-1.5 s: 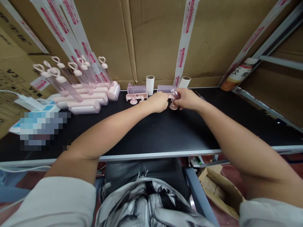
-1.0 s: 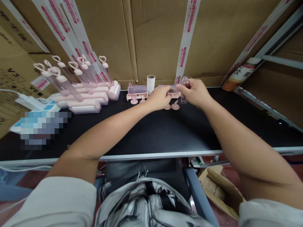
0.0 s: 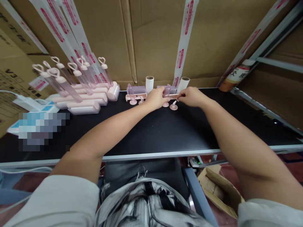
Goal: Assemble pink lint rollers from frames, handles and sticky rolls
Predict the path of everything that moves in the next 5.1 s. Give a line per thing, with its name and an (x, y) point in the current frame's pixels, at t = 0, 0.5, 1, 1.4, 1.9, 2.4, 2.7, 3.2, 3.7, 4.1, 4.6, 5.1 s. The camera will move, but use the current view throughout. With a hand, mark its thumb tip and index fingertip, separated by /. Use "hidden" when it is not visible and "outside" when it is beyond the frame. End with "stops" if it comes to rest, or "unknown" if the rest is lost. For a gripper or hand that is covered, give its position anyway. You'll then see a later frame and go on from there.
pink heart-loop handle cap: (175, 102) (173, 101) (174, 96) (170, 97) stops
round pink end cap: (174, 107) (173, 106) (170, 102) stops
left hand: (168, 100)/(165, 95) (167, 100)/(165, 96) (167, 98)/(164, 90) (157, 101)/(157, 86) (139, 120)/(143, 117) (135, 120)/(136, 118) (136, 120)/(137, 116) (136, 120)/(138, 115) (136, 119)/(138, 115) (135, 118)/(137, 116) (125, 96)/(122, 75) (128, 98)/(126, 77)
right hand: (181, 99)/(178, 100) (171, 107)/(174, 102) (170, 100)/(175, 94) (184, 85)/(186, 87) (179, 85)/(181, 88) (155, 96)/(158, 100) (161, 93)/(163, 97) (160, 94)/(162, 98) (158, 94)/(163, 98) (163, 88)/(168, 93) (190, 74)/(203, 54) (181, 81)/(183, 63)

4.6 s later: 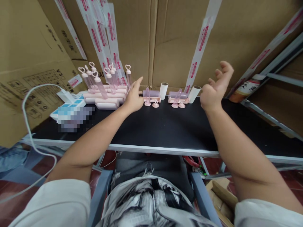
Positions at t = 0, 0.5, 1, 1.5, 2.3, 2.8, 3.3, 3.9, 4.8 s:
translucent purple handle tube: (147, 95) (147, 95) (148, 94) (143, 88) (155, 95) (157, 107) (157, 109) (157, 111) (153, 115)
pink heart-loop handle cap: (156, 102) (156, 102) (156, 102) (159, 101) (166, 101) (165, 105) (164, 108) (164, 111) (163, 114)
left hand: (143, 97)/(142, 79) (144, 98)/(145, 81) (148, 97)/(144, 81) (148, 90)/(143, 75) (155, 92)/(147, 88) (158, 113)/(154, 112) (161, 112)/(155, 115) (159, 115)/(153, 117) (150, 120)/(153, 116)
right hand: (203, 83)/(216, 66) (194, 88)/(197, 73) (155, 111)/(152, 101) (161, 105)/(156, 96) (166, 105)/(170, 107) (164, 108)/(163, 105) (164, 110)/(162, 110) (161, 112)/(161, 111) (164, 115)/(165, 115)

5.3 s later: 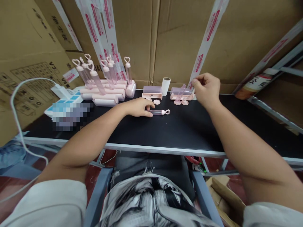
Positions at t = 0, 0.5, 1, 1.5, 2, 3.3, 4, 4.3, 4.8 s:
translucent purple handle tube: (181, 92) (182, 92) (175, 101) (163, 101) (161, 101) (156, 105) (180, 99) (181, 110) (184, 110)
pink heart-loop handle cap: (184, 99) (184, 99) (184, 100) (184, 100) (171, 99) (166, 104) (197, 93) (196, 110) (197, 110)
white sticky roll: (195, 96) (195, 96) (195, 96) (195, 96) (195, 96) (195, 96) (195, 96) (195, 96) (198, 89)
left hand: (152, 116)/(153, 110) (153, 108)/(155, 104) (163, 108)/(175, 100) (162, 106)/(164, 97) (162, 106)/(163, 99) (162, 109)/(161, 103) (157, 100)/(159, 96) (157, 101)/(160, 98) (157, 101)/(159, 100)
right hand: (193, 82)/(191, 84) (180, 93)/(182, 92) (171, 91)/(177, 99) (184, 101)/(183, 99) (169, 97)/(176, 97) (163, 104)/(165, 106) (194, 94)/(200, 92) (195, 112)/(200, 110) (203, 86)/(204, 83)

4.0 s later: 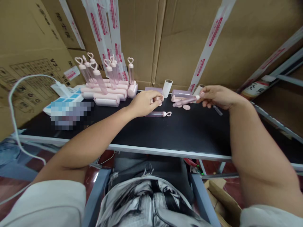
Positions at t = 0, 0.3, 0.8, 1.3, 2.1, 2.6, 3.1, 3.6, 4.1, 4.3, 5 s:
translucent purple handle tube: (185, 102) (185, 112) (189, 113) stops
pink heart-loop handle cap: (200, 96) (198, 113) (206, 114) stops
white sticky roll: (199, 90) (199, 90) (199, 93) (205, 79) (166, 96) (166, 94) (169, 92) (171, 93) (168, 88) (169, 88) (158, 85)
round pink end cap: (187, 107) (187, 107) (187, 107) (187, 107) (188, 97) (188, 91) (182, 90) (183, 91) (180, 83) (179, 84) (159, 103)
left hand: (159, 102)/(161, 98) (159, 103)/(162, 100) (159, 103)/(161, 101) (161, 101)/(162, 97) (158, 99)/(157, 87) (158, 98)/(157, 87) (161, 97)/(157, 88) (161, 97)/(159, 90) (161, 92)/(156, 87) (163, 91)/(157, 88) (163, 87)/(159, 84)
right hand: (196, 97)/(201, 96) (195, 115)/(200, 113) (204, 90)/(205, 87) (214, 78)/(215, 80) (179, 106)/(187, 105) (185, 94)/(183, 90) (178, 90)/(185, 96) (178, 98)/(182, 96) (183, 96)/(194, 71) (175, 101)/(175, 83) (166, 116)/(156, 103)

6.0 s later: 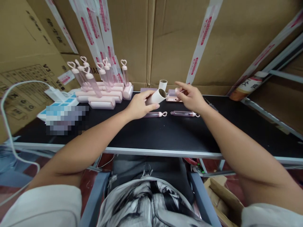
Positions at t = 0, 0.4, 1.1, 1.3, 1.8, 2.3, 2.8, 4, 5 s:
white sticky roll: (157, 98) (159, 103) (157, 98) (158, 98) (155, 95) (153, 96) (153, 98) (145, 89) (151, 92)
round pink end cap: (178, 91) (170, 94) (162, 91) (163, 91) (159, 87) (158, 89) (157, 90) hidden hidden
pink roller frame: (173, 99) (173, 99) (173, 99) (173, 99) (173, 99) (173, 99) (177, 99) (168, 80) (177, 112)
left hand: (160, 107)/(158, 95) (163, 111)/(161, 100) (162, 106)/(159, 97) (163, 106)/(159, 97) (160, 102)/(156, 86) (157, 103)/(156, 84) (157, 104)/(156, 84) (145, 79)/(145, 79) (155, 90)/(150, 76)
right hand: (173, 93)/(172, 86) (170, 96)/(177, 100) (167, 106)/(163, 92) (169, 105)/(168, 83) (180, 89)/(180, 79) (182, 89)/(180, 94) (184, 95)/(187, 91) (175, 97)/(179, 93) (175, 99)/(173, 97)

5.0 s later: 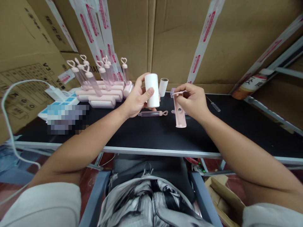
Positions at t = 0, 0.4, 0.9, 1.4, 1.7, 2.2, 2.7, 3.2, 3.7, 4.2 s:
white sticky roll: (152, 90) (157, 98) (160, 102) (162, 107) (159, 103) (161, 107) (162, 105) (160, 103) (160, 99) (160, 99)
pink roller frame: (180, 112) (173, 112) (170, 113) (167, 115) (162, 111) (171, 106) (172, 106) (170, 105) (167, 102) (165, 106)
left hand: (156, 88)/(151, 74) (164, 96)/(157, 83) (167, 104)/(162, 88) (166, 110)/(168, 92) (159, 110)/(169, 89) (169, 115)/(167, 98) (170, 117)/(167, 97) (168, 115)/(164, 97) (166, 108)/(161, 92) (162, 109)/(162, 88)
right hand: (176, 98)/(175, 96) (173, 103)/(177, 100) (168, 106)/(172, 103) (165, 110)/(164, 104) (169, 104)/(166, 103) (165, 116)/(173, 109) (166, 113)/(176, 110) (165, 110)/(173, 106) (163, 111)/(164, 94) (167, 105)/(165, 92)

